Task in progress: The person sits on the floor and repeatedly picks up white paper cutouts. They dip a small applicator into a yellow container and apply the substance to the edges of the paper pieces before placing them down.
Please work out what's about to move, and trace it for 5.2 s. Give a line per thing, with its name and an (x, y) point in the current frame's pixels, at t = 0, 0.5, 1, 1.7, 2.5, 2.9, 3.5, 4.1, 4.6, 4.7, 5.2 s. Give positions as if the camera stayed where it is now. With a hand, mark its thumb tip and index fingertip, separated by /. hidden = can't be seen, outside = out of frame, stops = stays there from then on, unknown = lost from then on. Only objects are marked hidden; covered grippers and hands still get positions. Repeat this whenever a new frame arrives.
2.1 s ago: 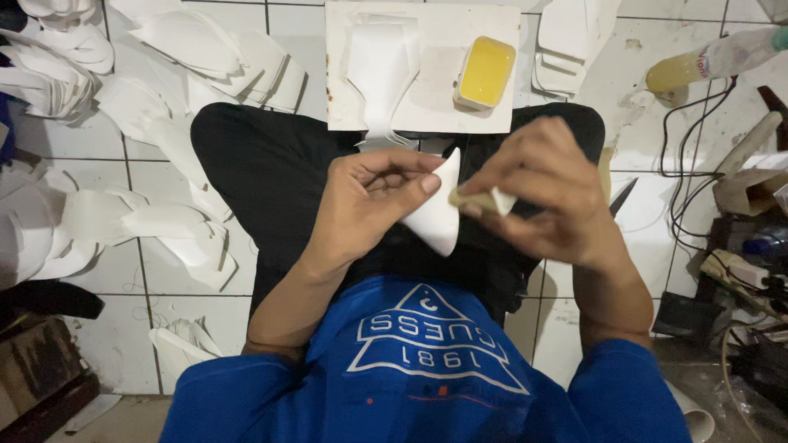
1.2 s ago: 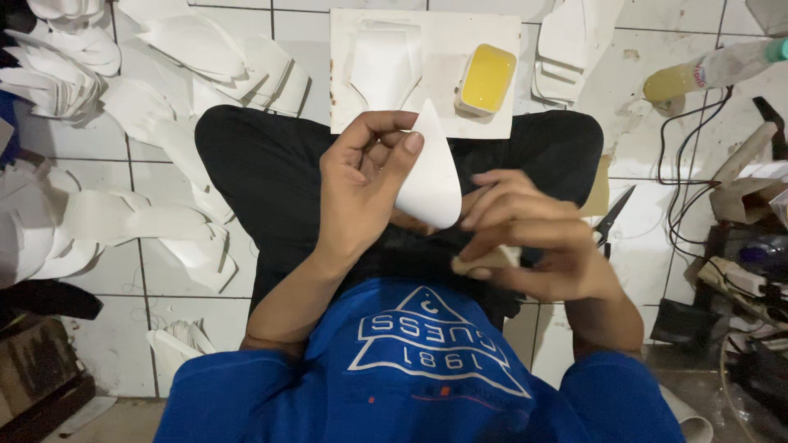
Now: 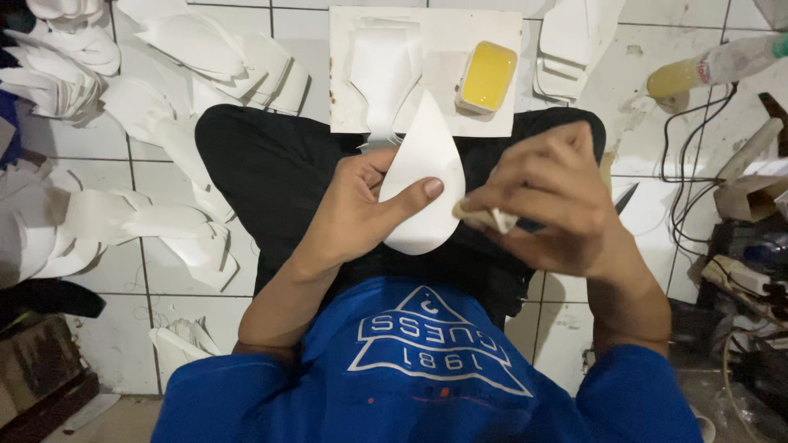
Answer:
small rolled glue applicator: (486, 218) (490, 196) (508, 205) (498, 74) (494, 169) (480, 173) (491, 165) (469, 210) (482, 212) (479, 189) (500, 161)
pointed curved white paper cutout: (422, 178) (422, 174) (408, 147) (388, 138) (420, 153) (413, 153) (419, 159) (405, 130) (396, 118) (405, 121) (432, 159)
left hand: (437, 185)/(444, 173) (433, 173)/(434, 161) (404, 139)/(409, 136) (393, 151)/(391, 133) (430, 172)/(431, 148) (426, 170)/(427, 148) (435, 192)/(438, 157) (424, 158)/(417, 125) (418, 143)/(408, 112) (426, 145)/(419, 117) (445, 187)/(451, 140)
right hand: (463, 218)/(462, 205) (467, 188)/(472, 177) (486, 197)/(496, 204) (486, 78)/(495, 71) (474, 175)/(477, 160) (465, 183)/(454, 169) (473, 166)/(474, 150) (457, 205)/(455, 195) (470, 207)/(466, 196) (475, 181)/(468, 171) (481, 165)/(484, 144)

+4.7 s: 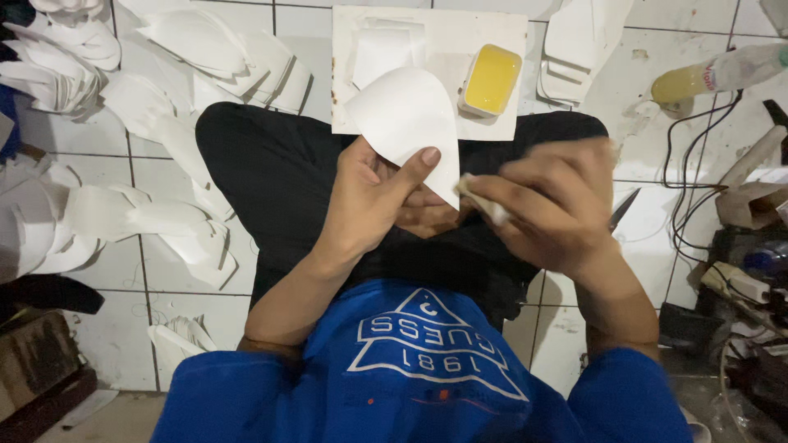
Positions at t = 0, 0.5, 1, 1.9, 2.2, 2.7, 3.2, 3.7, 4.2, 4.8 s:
small rolled glue applicator: (484, 199) (506, 172) (503, 221) (588, 77) (584, 72) (566, 72) (529, 88) (534, 142) (555, 136) (510, 65)
pointed curved white paper cutout: (410, 127) (436, 165) (435, 147) outside outside outside outside outside hidden hidden
stack of long white paper cutouts: (387, 49) (387, 49) (387, 49) (387, 49) (387, 49) (387, 49) (387, 49) (395, 73) (393, 88) (394, 76)
left hand: (431, 154)/(425, 124) (449, 196)/(457, 148) (448, 176)/(446, 126) outside outside outside (381, 79)/(347, 61) (405, 84)/(374, 83) (396, 17)/outside (372, 22)/(346, 8)
right hand: (480, 191)/(473, 181) (486, 176)/(490, 154) (486, 216)/(484, 208) (578, 73)/(579, 76) (574, 69)/(571, 71) (556, 69)/(559, 67) (515, 89)/(523, 81) (522, 140)/(523, 138) (540, 132)/(542, 129) (494, 66)/(505, 67)

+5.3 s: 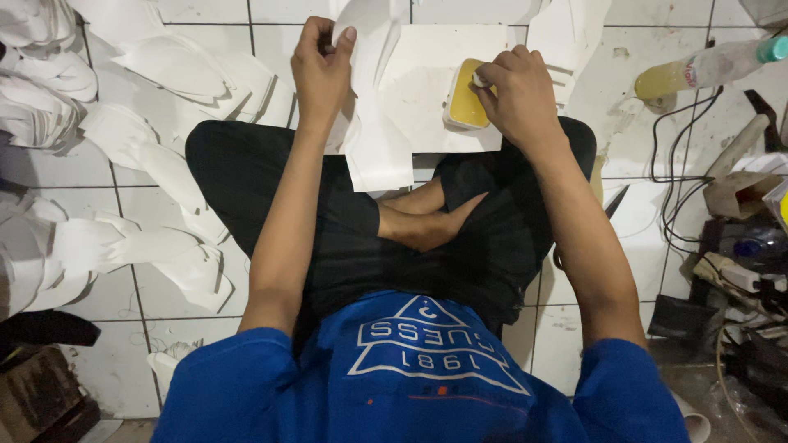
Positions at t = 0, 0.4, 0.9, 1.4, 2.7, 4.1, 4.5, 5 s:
small rolled glue applicator: (480, 80) (505, 96) (494, 130) (508, 117) (498, 202) (460, 296) (481, 257) (496, 180)
long narrow-waisted white paper cutout: (368, 86) (341, 71) (341, 121) (359, 139) (405, 180) (403, 151) (412, 168) (417, 178)
left hand: (349, 31)/(336, 40) (351, 73)/(343, 54) (369, 133)/(356, 123) (387, 158)/(372, 142) (425, 211)/(422, 201) (417, 147)/(422, 141) (424, 200)/(403, 206) (428, 221)/(432, 208)
right hand: (478, 88)/(483, 80) (492, 94)/(503, 96) (484, 135)/(496, 128) (493, 119)/(504, 111) (478, 200)/(492, 184) (448, 312)/(451, 304) (463, 279)/(459, 263) (473, 180)/(484, 167)

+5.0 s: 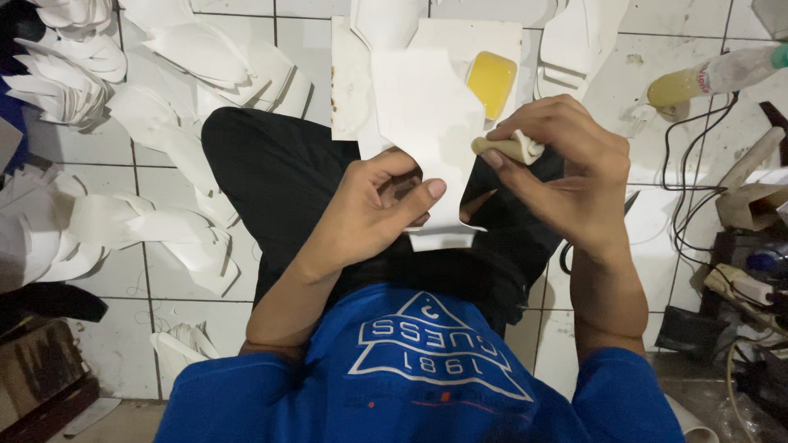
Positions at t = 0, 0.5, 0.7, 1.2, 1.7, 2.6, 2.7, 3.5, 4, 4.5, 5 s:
small rolled glue applicator: (508, 148) (489, 177) (488, 176) (478, 223) (462, 232) (472, 186) (472, 192) (475, 172) (483, 209) (488, 183) (500, 161)
long narrow-waisted white paper cutout: (431, 148) (428, 135) (428, 144) (427, 140) (430, 171) (426, 186) (429, 180) (426, 204) (421, 201) (430, 188) (437, 181)
left hand: (440, 189)/(444, 180) (441, 173)/(449, 172) (442, 169)/(429, 189) (434, 150)/(411, 171) (435, 170)/(435, 166) (437, 184)/(406, 193) (434, 179)/(406, 188) (445, 189)/(461, 164) (433, 172)/(448, 136) (448, 209)/(456, 141) (451, 218)/(457, 136)
right hand: (486, 148)/(497, 134) (470, 183)/(469, 168) (475, 178)/(471, 162) (476, 227)/(460, 210) (447, 244)/(443, 230) (465, 184)/(454, 174) (479, 182)/(453, 177) (460, 177)/(462, 164) (465, 215)/(465, 204) (491, 165)/(470, 166) (490, 158)/(482, 146)

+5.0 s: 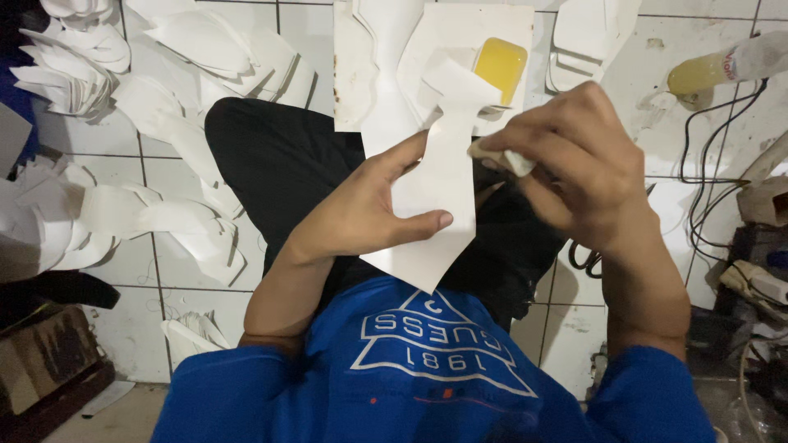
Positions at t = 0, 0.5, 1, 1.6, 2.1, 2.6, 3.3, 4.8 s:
small rolled glue applicator: (502, 158) (487, 212) (497, 197) (524, 200) (601, 132) (625, 107) (587, 100) (506, 104)
long narrow-waisted white paper cutout: (437, 178) (427, 171) (422, 173) (398, 138) outside outside outside hidden
left hand: (452, 216)/(460, 130) (446, 200)/(449, 115) (444, 186)/(445, 111) (418, 144)/(395, 64) outside unknown
right hand: (492, 155)/(484, 142) (492, 202)/(466, 194) (506, 181)/(477, 179) (514, 203)/(505, 190) (588, 127)/(590, 128) (613, 103)/(613, 105) (573, 99)/(579, 89) (497, 110)/(504, 95)

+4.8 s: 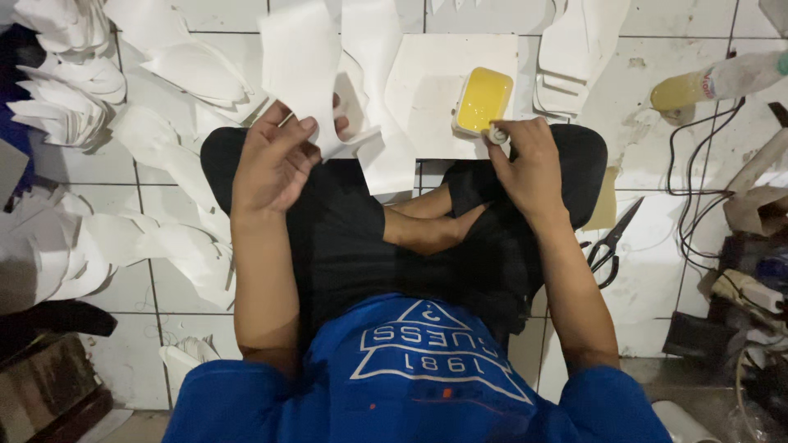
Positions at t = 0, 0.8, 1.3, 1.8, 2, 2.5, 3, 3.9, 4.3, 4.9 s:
small rolled glue applicator: (497, 134) (561, 175) (494, 211) (504, 195) (479, 232) (480, 238) (454, 293) (479, 214) (465, 253) (457, 300)
long white paper cutout with pencil marks: (308, 84) (394, 146) (410, 179) (412, 191) (407, 177) (411, 179) (414, 159) (426, 189) (427, 204) (431, 208)
left hand: (315, 116)/(314, 100) (412, 186)/(404, 171) (429, 218)/(424, 198) (432, 228)/(428, 208) (427, 220)/(424, 198) (429, 210)/(418, 224) (419, 161)/(429, 160) (434, 234)/(428, 235) (432, 229)/(411, 240) (423, 195)/(423, 199)
right hand: (489, 140)/(496, 127) (527, 180)/(549, 156) (471, 211)/(486, 194) (476, 198)/(491, 186) (457, 233)/(468, 213) (457, 245)/(462, 230) (445, 307)/(439, 297) (458, 219)/(465, 212) (451, 255)/(459, 246) (451, 311)/(443, 296)

